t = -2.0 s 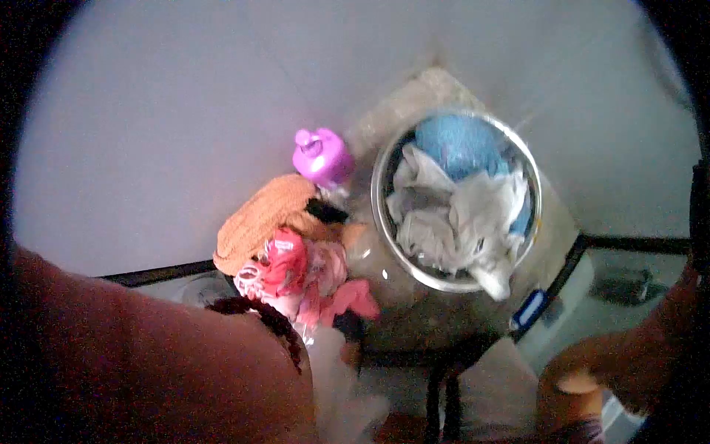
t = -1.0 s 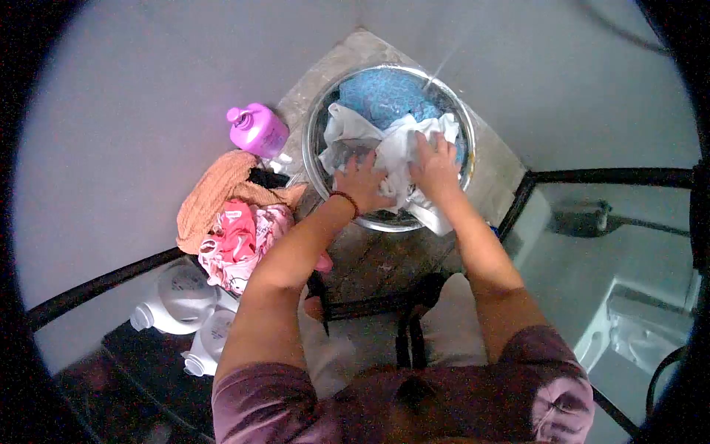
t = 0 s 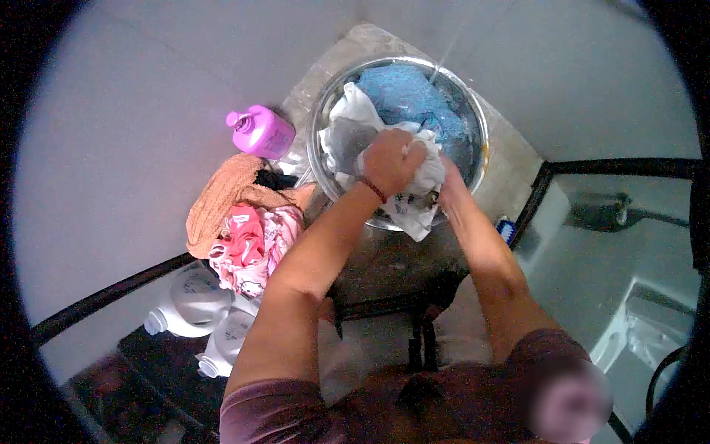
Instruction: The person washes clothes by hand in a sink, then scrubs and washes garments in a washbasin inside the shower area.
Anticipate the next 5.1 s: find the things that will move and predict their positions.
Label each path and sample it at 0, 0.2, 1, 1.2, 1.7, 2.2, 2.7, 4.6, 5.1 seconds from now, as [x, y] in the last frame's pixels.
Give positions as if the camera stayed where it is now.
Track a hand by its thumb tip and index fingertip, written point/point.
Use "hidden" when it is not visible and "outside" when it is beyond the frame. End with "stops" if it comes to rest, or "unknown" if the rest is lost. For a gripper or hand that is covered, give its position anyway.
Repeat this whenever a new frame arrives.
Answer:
white printed T-shirt: [413, 186] [409, 175] [402, 176] [404, 180] [411, 169] [392, 161] [399, 167] [416, 173] [415, 176]
left hand: [420, 152]/[411, 145] [383, 161]/[375, 150] [379, 169]/[381, 149] [410, 174]/[407, 154] [403, 136]/[402, 125] [381, 199]/[395, 166] [385, 172]/[387, 154] [441, 130]/[449, 130] [408, 116]/[420, 122]
right hand: [428, 145]/[416, 143] [425, 148]/[429, 138] [420, 143]/[415, 145] [427, 137]/[406, 143] [428, 138]/[411, 140] [413, 186]/[405, 158] [416, 154]/[415, 149] [478, 117]/[444, 113] [445, 129]/[424, 123]

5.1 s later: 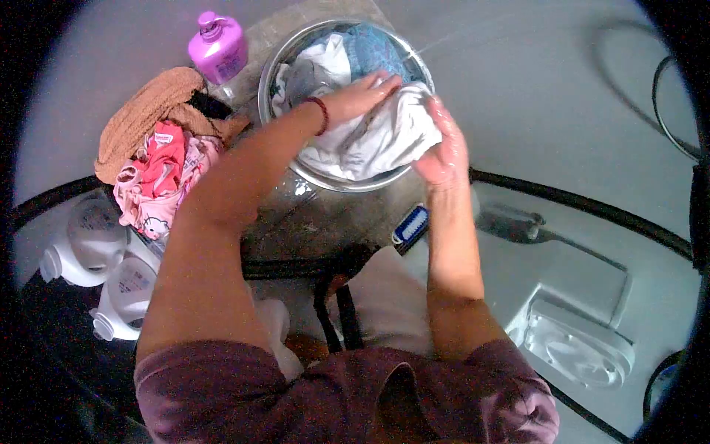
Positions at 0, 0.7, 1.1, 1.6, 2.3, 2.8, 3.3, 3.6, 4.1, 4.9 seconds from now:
white printed T-shirt: [377, 135] [381, 146] [361, 139] [405, 127] [376, 141] [364, 154] [397, 123] [367, 147] [371, 140] [392, 125]
left hand: [393, 79]/[392, 90] [420, 90]/[404, 92] [412, 81]/[400, 90] [382, 137]/[389, 104] [408, 78]/[395, 77] [437, 123]/[444, 90] [380, 99]/[387, 73] [431, 127]/[440, 104] [394, 74]/[385, 74] [383, 78]/[389, 80]
right hand: [437, 101]/[416, 90] [411, 110]/[390, 101] [408, 117]/[416, 96] [490, 111]/[477, 87] [406, 104]/[388, 97] [396, 125]/[411, 87] [473, 109]/[462, 89] [449, 119]/[428, 98] [424, 102]/[431, 93] [459, 102]/[439, 89]

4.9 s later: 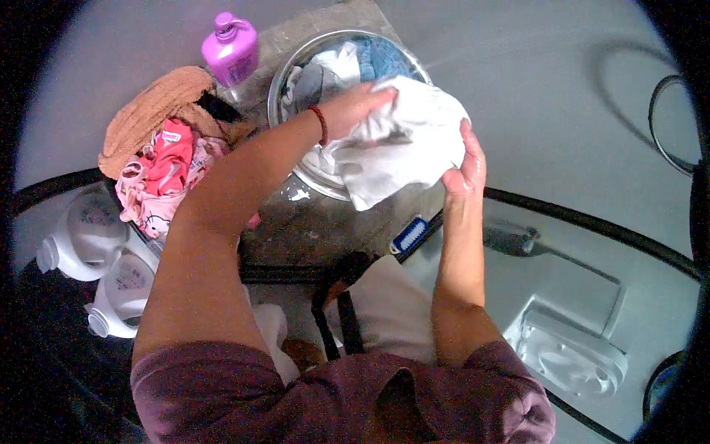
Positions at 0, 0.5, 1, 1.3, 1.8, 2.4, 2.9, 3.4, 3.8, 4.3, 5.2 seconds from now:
white printed T-shirt: [399, 139] [379, 165] [367, 129] [370, 127] [395, 124] [366, 152] [373, 159] [407, 143] [370, 139] [361, 155] [389, 139]
left hand: [394, 93]/[398, 94] [430, 100]/[422, 101] [351, 46]/[354, 52] [346, 52]/[353, 41] [360, 83]/[376, 59] [454, 167]/[445, 160] [460, 95]/[451, 85] [394, 125]/[391, 118] [435, 173]/[436, 155] [396, 129]/[397, 111] [405, 99]/[416, 85]
right hand: [465, 120]/[446, 106] [421, 123]/[401, 114] [404, 146]/[419, 118] [424, 131]/[429, 117] [468, 118]/[463, 115] [441, 134]/[421, 125] [416, 122]/[427, 103] [530, 130]/[512, 108] [433, 123]/[417, 119] [387, 138]/[419, 104] [446, 123]/[432, 113]

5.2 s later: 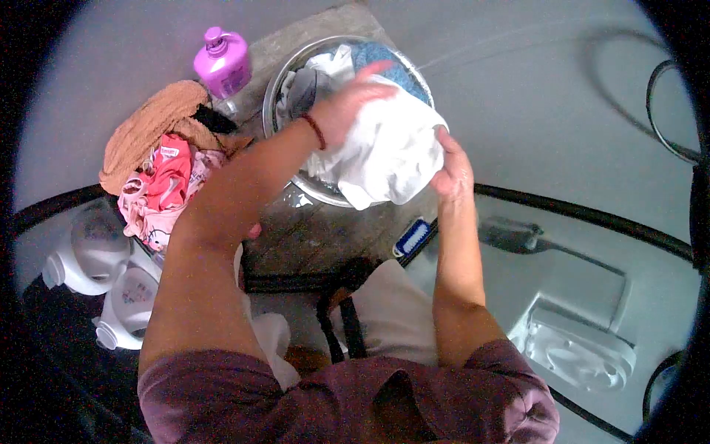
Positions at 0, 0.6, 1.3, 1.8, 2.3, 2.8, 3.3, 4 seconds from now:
white printed T-shirt: [383, 144] [363, 156] [396, 119] [383, 138] [364, 138] [368, 141] [392, 139] [361, 141]
left hand: [395, 104]/[406, 88] [430, 160]/[419, 154] [397, 47]/[387, 31] [337, 131]/[337, 100] [348, 96]/[348, 87] [401, 75]/[395, 51] [370, 101]/[372, 90] [410, 156]/[403, 137]
right hand: [440, 125]/[425, 115] [416, 135]/[398, 129] [487, 126]/[481, 121] [457, 132]/[455, 133] [389, 156]/[406, 118] [415, 143]/[405, 127] [466, 128]/[441, 113] [403, 134]/[383, 129]

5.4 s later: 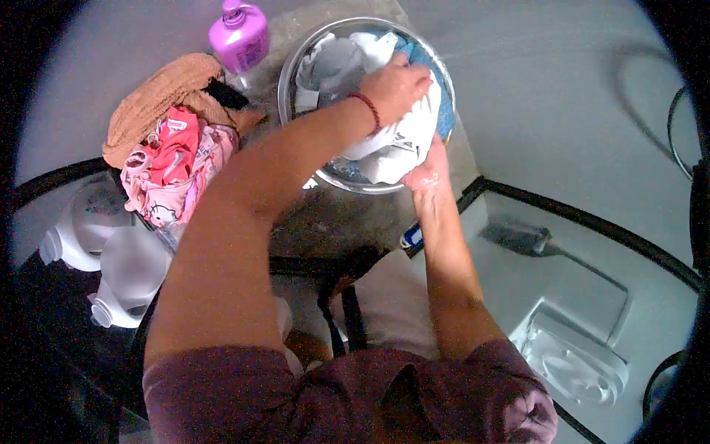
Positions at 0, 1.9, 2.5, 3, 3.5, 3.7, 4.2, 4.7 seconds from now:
white printed T-shirt: [397, 135] [394, 133] [384, 141] [373, 128] [384, 128] [388, 155] [385, 134] [385, 113]
left hand: [426, 85]/[421, 75] [449, 157]/[457, 144] [419, 80]/[416, 82] [434, 83]/[435, 71] [392, 72]/[398, 79] [443, 130]/[445, 110] [394, 76]/[406, 88] [417, 37]/[432, 48]
right hand: [425, 115]/[402, 102] [446, 134]/[429, 116] [422, 108]/[394, 102] [409, 122]/[418, 98] [455, 107]/[425, 97] [450, 117]/[422, 105] [456, 108]/[432, 101] [419, 126]/[427, 113]

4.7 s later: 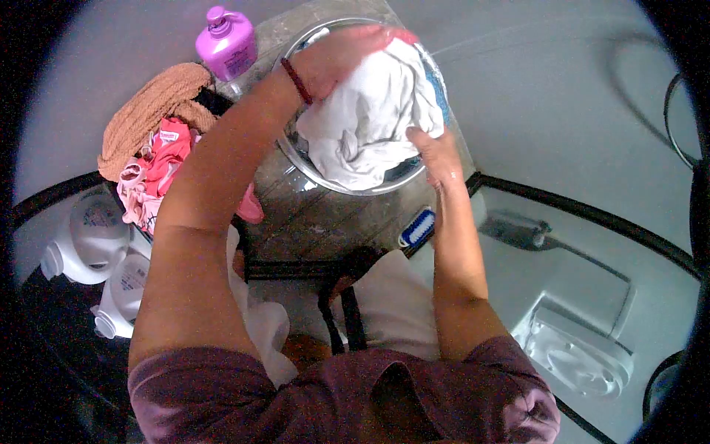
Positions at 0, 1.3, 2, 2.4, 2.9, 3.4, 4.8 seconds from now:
white printed T-shirt: [372, 113] [398, 88] [395, 104] [378, 135] [388, 150] [365, 134] [423, 136]
left hand: [397, 35]/[415, 45] [391, 12]/[394, 26] [363, 28]/[384, 53] [455, 129]/[452, 121] [404, 115]/[389, 118] [350, 151]/[361, 122] [436, 84]/[429, 47]
right hand: [408, 125]/[416, 111] [501, 108]/[494, 99] [501, 116]/[478, 91] [475, 112]/[442, 97] [428, 111]/[409, 108] [365, 151]/[385, 122] [502, 107]/[497, 88]

